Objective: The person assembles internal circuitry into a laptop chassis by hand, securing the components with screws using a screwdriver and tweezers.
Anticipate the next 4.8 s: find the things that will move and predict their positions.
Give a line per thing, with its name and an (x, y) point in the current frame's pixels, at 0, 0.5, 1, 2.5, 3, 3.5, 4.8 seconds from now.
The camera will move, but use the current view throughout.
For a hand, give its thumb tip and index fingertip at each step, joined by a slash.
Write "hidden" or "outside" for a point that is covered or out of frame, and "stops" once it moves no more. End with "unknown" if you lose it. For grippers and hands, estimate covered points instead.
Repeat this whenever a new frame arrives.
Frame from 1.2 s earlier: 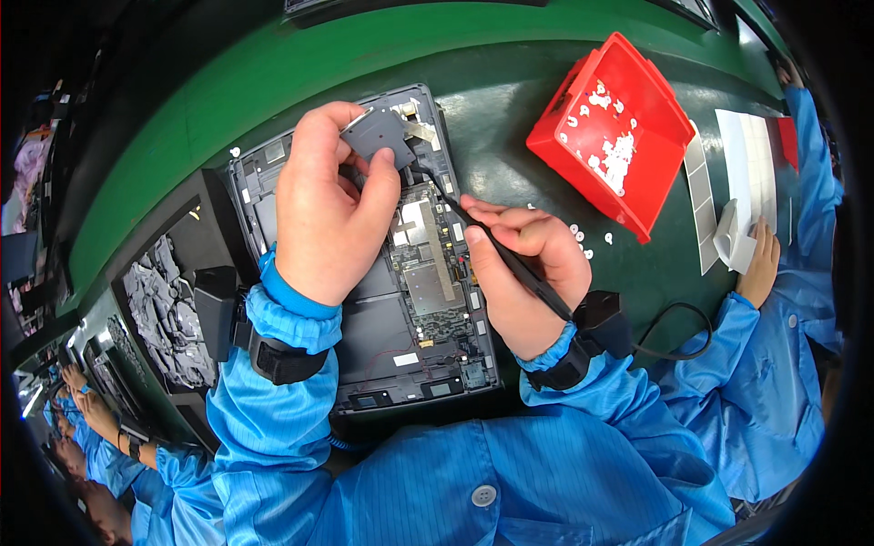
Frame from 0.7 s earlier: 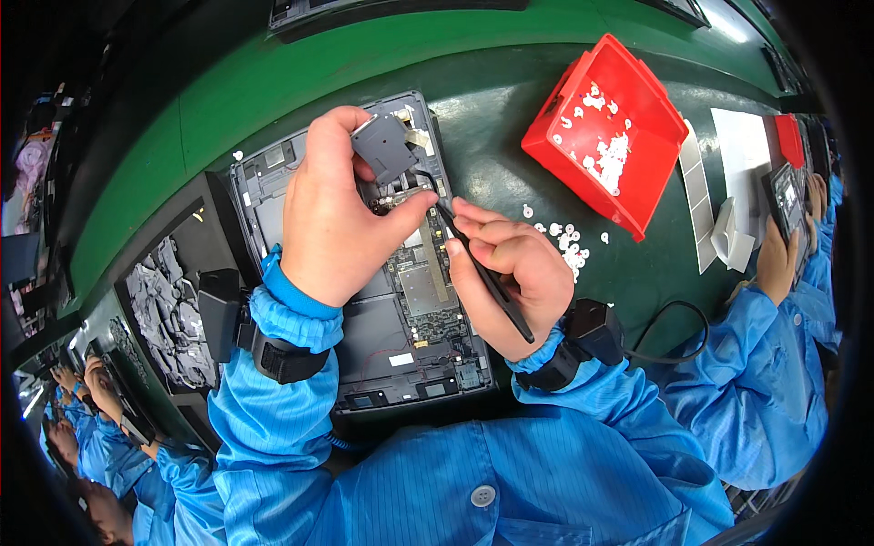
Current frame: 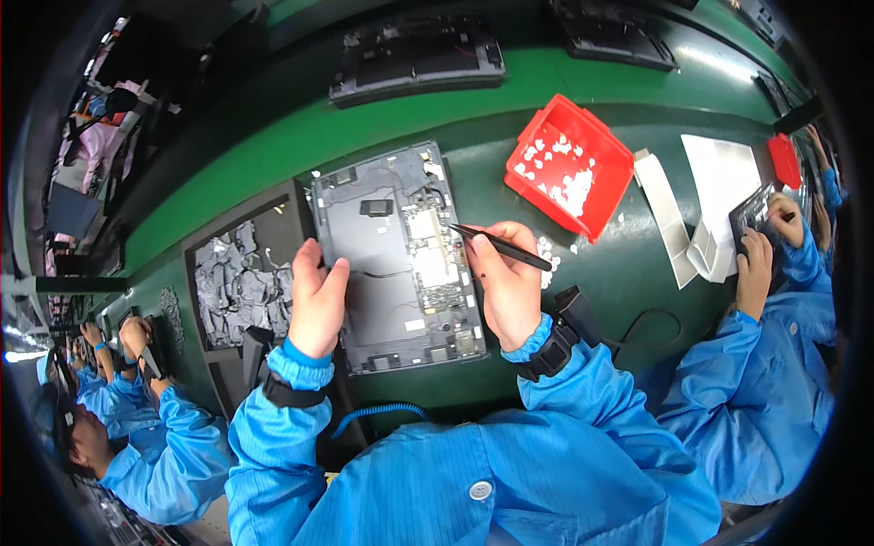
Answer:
black tweezers: (503, 246) (530, 236) (525, 242) (604, 279) (502, 295) (473, 325) (504, 332)
open laptop chassis: (393, 259) (262, 147) (171, 185) stops
open laptop chassis: (417, 61) (417, 61) (417, 61) (427, 248) (400, 265) stops
left hand: (344, 261)/(320, 241) (229, 159)/(247, 156) (309, 83)/(281, 88) (407, 173)/(391, 156) (469, 295)/(474, 285) (445, 315)/(450, 306) (441, 332)/(443, 322)
right hand: (478, 240)/(490, 230) (511, 227)/(516, 217) (505, 230)/(512, 223) (583, 263)/(596, 247) (488, 298)/(488, 289) (465, 326)/(466, 317) (469, 336)/(489, 327)

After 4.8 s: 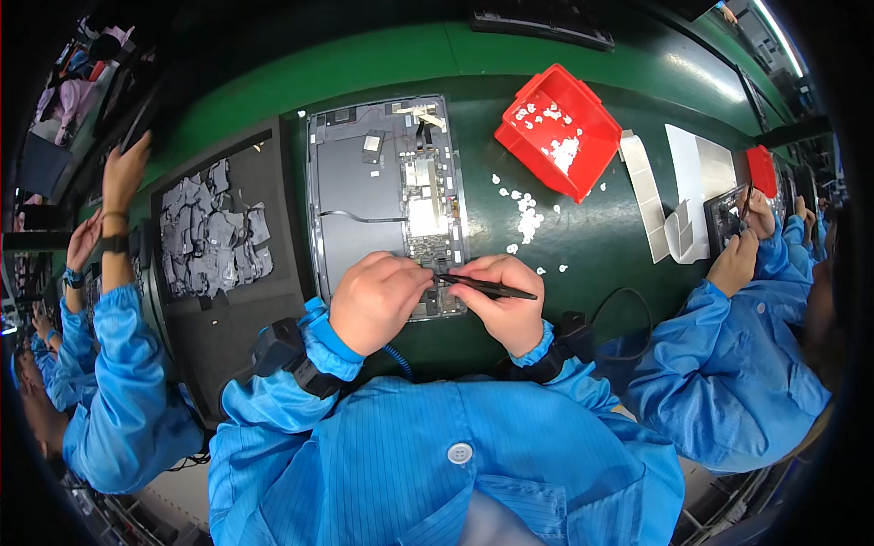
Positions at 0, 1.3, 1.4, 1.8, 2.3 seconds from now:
black tweezers: (488, 287) (482, 308) (481, 309) (477, 312) (500, 297)
left hand: (422, 285)/(425, 273) (418, 305)/(434, 278) (419, 306)/(434, 280) (418, 305)/(433, 281) (276, 236)/(281, 219)
right hand: (451, 290)/(472, 281) (453, 301)/(473, 299) (452, 301)/(472, 299) (450, 300)/(470, 301) (469, 294)/(486, 284)

